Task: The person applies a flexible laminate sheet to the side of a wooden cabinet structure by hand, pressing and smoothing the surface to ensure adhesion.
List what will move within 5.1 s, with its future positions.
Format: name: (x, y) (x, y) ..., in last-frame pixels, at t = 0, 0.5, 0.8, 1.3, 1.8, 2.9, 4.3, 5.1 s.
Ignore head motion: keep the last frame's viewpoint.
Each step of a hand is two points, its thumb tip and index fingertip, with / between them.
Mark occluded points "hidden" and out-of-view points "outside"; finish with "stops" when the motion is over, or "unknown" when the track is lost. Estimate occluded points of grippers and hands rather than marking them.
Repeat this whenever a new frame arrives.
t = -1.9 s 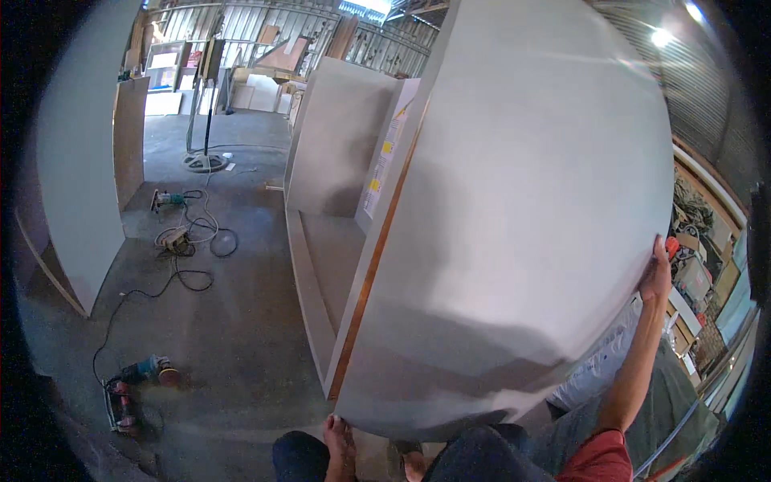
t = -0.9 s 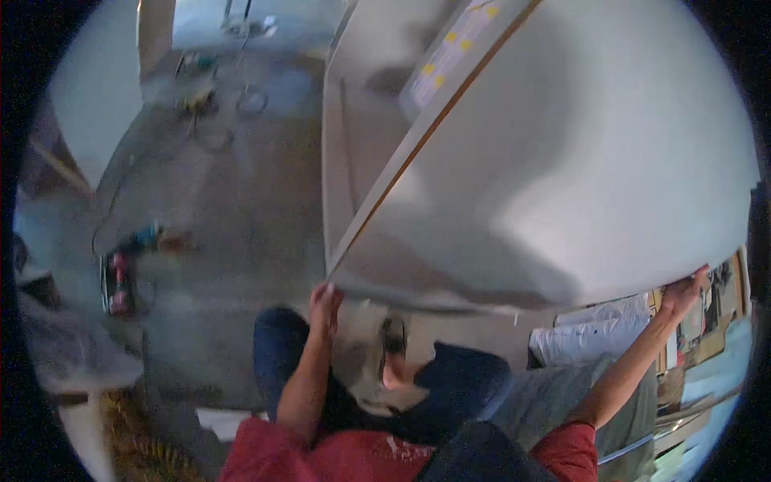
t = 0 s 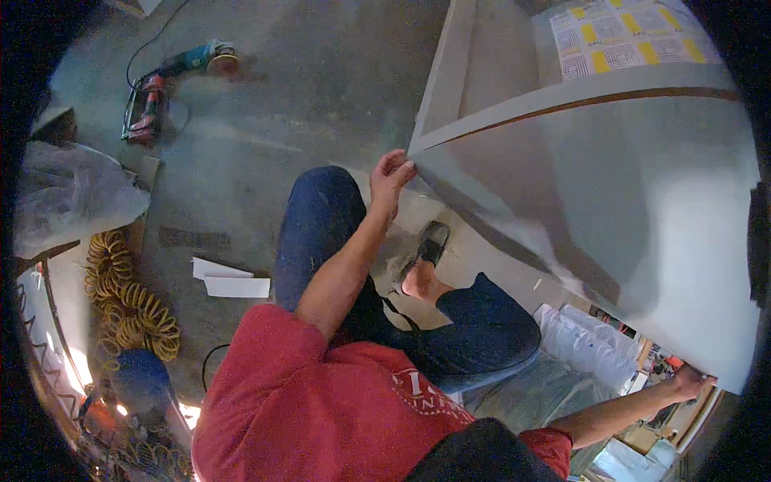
grey flexible laminate sheet: (632, 217) (628, 204) (632, 205) (633, 202) (637, 204) (632, 209) (661, 187) (655, 182)
right hand: (717, 375)/(719, 362) (716, 371)/(720, 360) (716, 369)/(720, 356) (714, 362)/(716, 351) (716, 366)/(718, 350) (716, 366)/(720, 353) (727, 349)/(724, 335) (728, 340)/(724, 326)

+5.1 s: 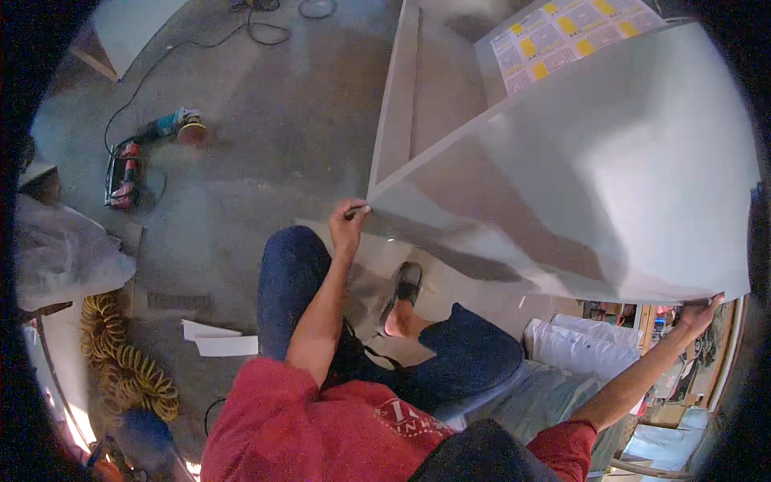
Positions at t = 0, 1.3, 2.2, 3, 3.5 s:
grey flexible laminate sheet: (602, 175) (670, 171) (676, 179) (671, 177) (664, 171)
left hand: (366, 209)/(363, 204) (366, 202)/(363, 198) (366, 203)/(364, 198) (366, 205)/(365, 199) (405, 177)/(400, 166)
right hand: (722, 292)/(714, 281) (717, 348)/(720, 327) (714, 340)/(713, 322) (717, 314)/(712, 301) (713, 302)/(709, 287)

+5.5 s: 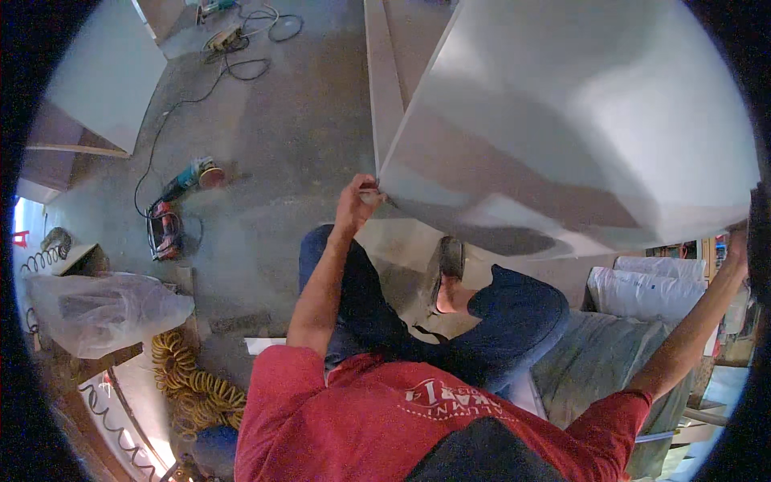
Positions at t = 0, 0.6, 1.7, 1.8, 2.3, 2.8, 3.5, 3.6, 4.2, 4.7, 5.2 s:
grey flexible laminate sheet: (584, 114) (608, 81) (669, 60) (675, 62) (697, 87) (704, 88) (692, 77) (695, 78) (692, 80) (689, 71) (681, 68)
left hand: (375, 191)/(370, 183) (394, 164)/(389, 161) outside outside outside outside outside outside outside outside outside

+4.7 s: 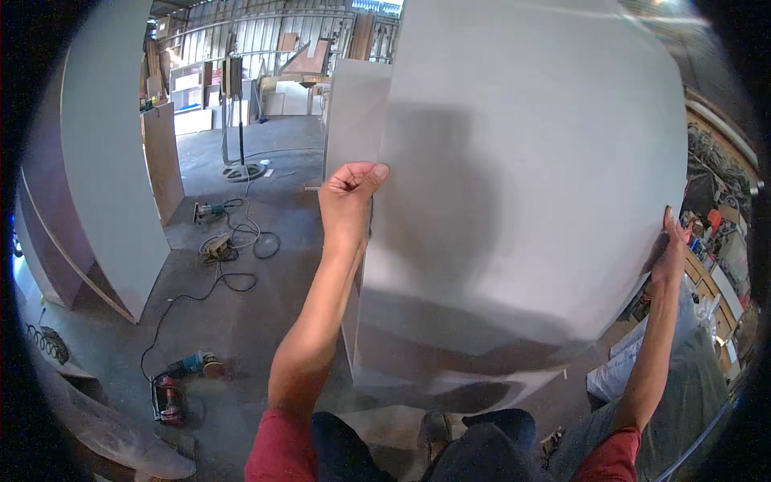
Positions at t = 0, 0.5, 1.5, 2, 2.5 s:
left hand: (384, 167)/(379, 170) (384, 166)/(377, 171) outside outside outside

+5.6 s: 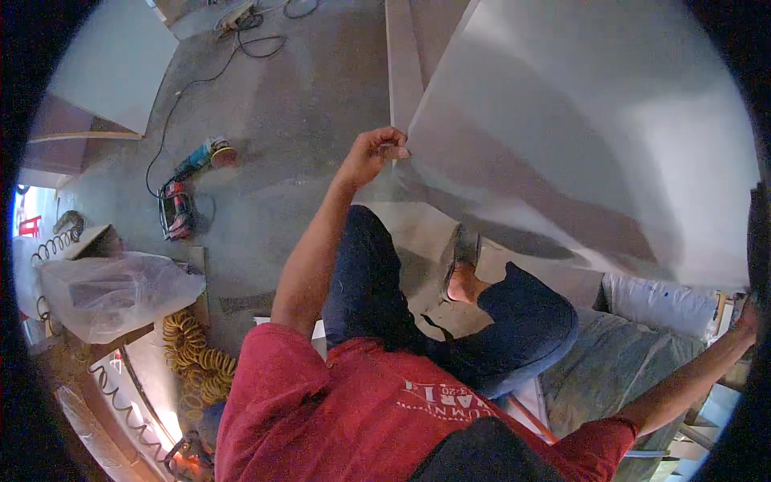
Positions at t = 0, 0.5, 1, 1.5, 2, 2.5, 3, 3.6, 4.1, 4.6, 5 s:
grey flexible laminate sheet: (590, 133) (591, 132) (603, 99) (668, 61) (698, 64) hidden hidden hidden hidden hidden hidden
left hand: (406, 155)/(403, 149) (396, 178)/(393, 170) (392, 170)/(389, 168) (440, 85)/(435, 82) outside unknown

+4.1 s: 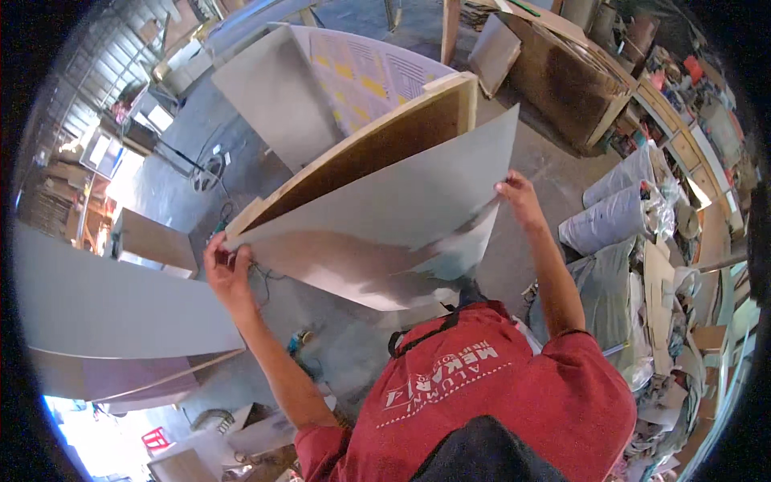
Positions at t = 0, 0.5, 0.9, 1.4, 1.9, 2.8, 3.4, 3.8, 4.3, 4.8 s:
grey flexible laminate sheet: (404, 241) (409, 198) (405, 191) (407, 191) (438, 165) (454, 171) (457, 227) (413, 310) (384, 299) (391, 282)
left hand: (246, 249)/(226, 238) (235, 252)/(218, 247) (230, 254)/(214, 246) (225, 259)/(206, 255) (303, 164)/(284, 152) (364, 146)/(362, 147) (379, 181)/(380, 168) (244, 276)/(236, 261) (228, 272)/(214, 260) (224, 257)/(228, 252)
right hand: (498, 185)/(497, 179) (472, 143)/(475, 140) (465, 137)/(468, 136) (466, 134)/(471, 133) (464, 137)/(465, 133) (478, 157)/(476, 154) (516, 241)/(516, 231) (539, 309)/(524, 299) (531, 305)/(529, 298) (547, 281)/(544, 272)

